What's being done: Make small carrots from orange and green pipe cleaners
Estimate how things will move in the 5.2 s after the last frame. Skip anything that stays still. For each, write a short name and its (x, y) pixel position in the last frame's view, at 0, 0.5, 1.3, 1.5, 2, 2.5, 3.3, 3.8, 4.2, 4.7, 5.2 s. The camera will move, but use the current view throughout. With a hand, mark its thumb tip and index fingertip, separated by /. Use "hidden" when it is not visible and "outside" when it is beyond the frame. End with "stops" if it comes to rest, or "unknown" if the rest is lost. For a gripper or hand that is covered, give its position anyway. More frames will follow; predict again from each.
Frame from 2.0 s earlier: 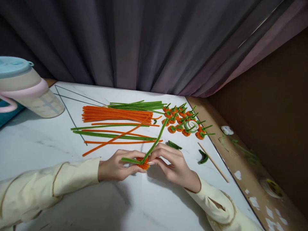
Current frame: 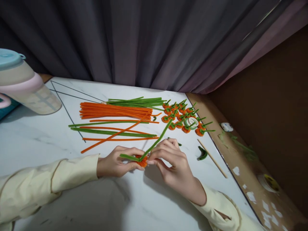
orange pipe cleaner carrot with green stems: (142, 162) (143, 161) (143, 158) (143, 159) (142, 161) (142, 161) (144, 158) (144, 157) (147, 153) (149, 156) (146, 157)
left hand: (142, 166)/(146, 160) (144, 168)/(146, 160) (147, 165)/(143, 160) (147, 166)/(143, 160) (147, 169)/(143, 161) (148, 169)/(144, 163) (148, 167)/(146, 161) (149, 166)/(146, 157) (146, 154)/(150, 146) (149, 155)/(153, 151) (149, 155)/(152, 151)
right hand: (152, 156)/(149, 164) (148, 159)/(148, 162) (158, 169)/(146, 164) (159, 166)/(147, 165) (155, 162)/(149, 166) (156, 162)/(149, 165) (152, 158)/(154, 162) (149, 157)/(149, 162) (149, 158)/(150, 152) (148, 162)/(149, 154) (153, 158)/(150, 159)

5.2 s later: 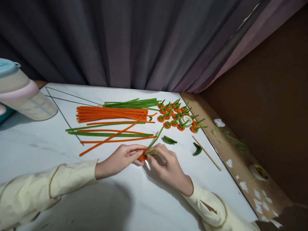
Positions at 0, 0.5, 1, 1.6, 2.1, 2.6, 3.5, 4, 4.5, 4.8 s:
orange pipe cleaner carrot with green stems: (143, 155) (143, 153) (146, 156) (148, 164) (148, 160) (146, 153) (141, 151) (144, 160) (145, 156) (144, 153)
thin wooden stick: (207, 153) (207, 153) (207, 153) (207, 153) (207, 153) (207, 153) (214, 154) (181, 197) (174, 196) (171, 195)
left hand: (146, 153)/(148, 149) (146, 151)/(148, 147) (146, 155)/(148, 153) (148, 164)/(149, 163) (148, 164)/(150, 159) (148, 161)/(152, 150) (141, 149)/(143, 144) (137, 164)/(149, 158) (138, 165)/(151, 159) (141, 160)/(148, 155)
right hand: (149, 155)/(146, 156) (149, 155)/(145, 153) (157, 148)/(151, 144) (149, 152)/(146, 139) (145, 167)/(153, 169) (152, 149)/(154, 172) (207, 138)/(205, 140) (159, 172)/(148, 153) (154, 167)/(145, 151) (151, 166)/(142, 158)

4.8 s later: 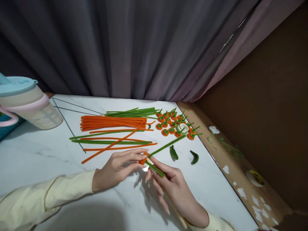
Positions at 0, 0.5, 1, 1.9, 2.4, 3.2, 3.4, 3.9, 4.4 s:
thin wooden stick: (168, 196) (168, 195) (169, 188) (171, 183) (172, 185) (171, 180) (171, 173) (169, 161) (170, 159)
left hand: (141, 164)/(148, 160) (146, 163)/(145, 159) (146, 155)/(144, 156) (147, 163)/(147, 157) (145, 159)/(146, 154) (144, 156)/(148, 153) (144, 155)/(148, 153) (143, 152)/(147, 153) (144, 156)/(148, 158)
right hand: (150, 169)/(141, 163) (150, 168)/(147, 177) (152, 167)/(147, 175) (154, 167)/(147, 176) (151, 167)/(150, 173) (151, 161)/(152, 173) (152, 159)/(147, 166) (156, 157)/(146, 154) (155, 160)/(149, 160)

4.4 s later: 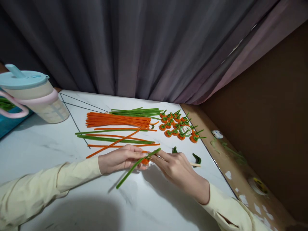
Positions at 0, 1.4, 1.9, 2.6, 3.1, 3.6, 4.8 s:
orange pipe cleaner carrot with green stems: (145, 158) (146, 155) (146, 155) (146, 164) (146, 168) (146, 169) (146, 159)
thin wooden stick: (175, 160) hidden hidden hidden hidden hidden (169, 163)
left hand: (148, 155)/(152, 158) (148, 154)/(150, 151) (148, 159)/(150, 154) (149, 173)/(151, 162) (147, 177)/(152, 172) (148, 178)/(151, 172) (150, 166)/(148, 158)
right hand: (159, 160)/(152, 160) (157, 166)/(145, 154) (159, 165)/(151, 156) (150, 170)/(154, 175) (152, 173)/(152, 178) (152, 174)/(151, 178) (157, 157)/(153, 161)

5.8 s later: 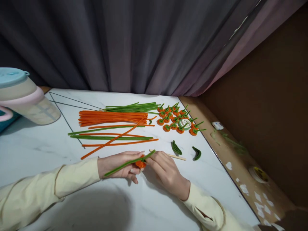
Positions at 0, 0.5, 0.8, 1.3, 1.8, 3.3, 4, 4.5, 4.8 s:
left hand: (146, 152)/(144, 161) (146, 157)/(144, 161) (146, 153)/(145, 160) (147, 150)/(146, 159) (144, 151)/(146, 156) (143, 157)/(142, 158) (142, 158)/(144, 158) (145, 157)/(147, 163) (147, 158)/(147, 167)
right hand: (152, 164)/(144, 162) (154, 164)/(144, 162) (149, 163)/(143, 160) (150, 161)/(143, 159) (151, 159)/(145, 158) (148, 156)/(151, 164) (145, 157)/(149, 166) (147, 160)/(149, 167) (151, 167)/(149, 174)

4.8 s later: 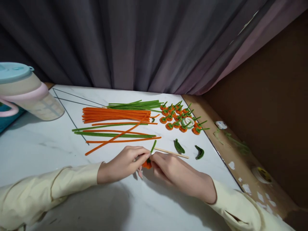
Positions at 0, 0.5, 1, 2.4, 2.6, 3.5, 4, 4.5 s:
orange pipe cleaner carrot with green stems: (147, 163) (146, 159) (149, 154) (153, 150) (152, 150) (151, 152) (150, 157) (150, 157)
left hand: (151, 156)/(150, 165) (150, 152)/(149, 159) (142, 160)/(152, 155) (151, 149)/(155, 161) (152, 147)/(158, 153) (147, 151)/(153, 150) (151, 156)/(155, 159) (150, 152)/(155, 151)
right hand: (155, 165)/(153, 171) (160, 161)/(154, 160) (150, 155)/(152, 161) (156, 152)/(158, 160) (156, 151)/(158, 161) (154, 159)/(151, 145) (156, 159)/(148, 150) (158, 160)/(151, 158)

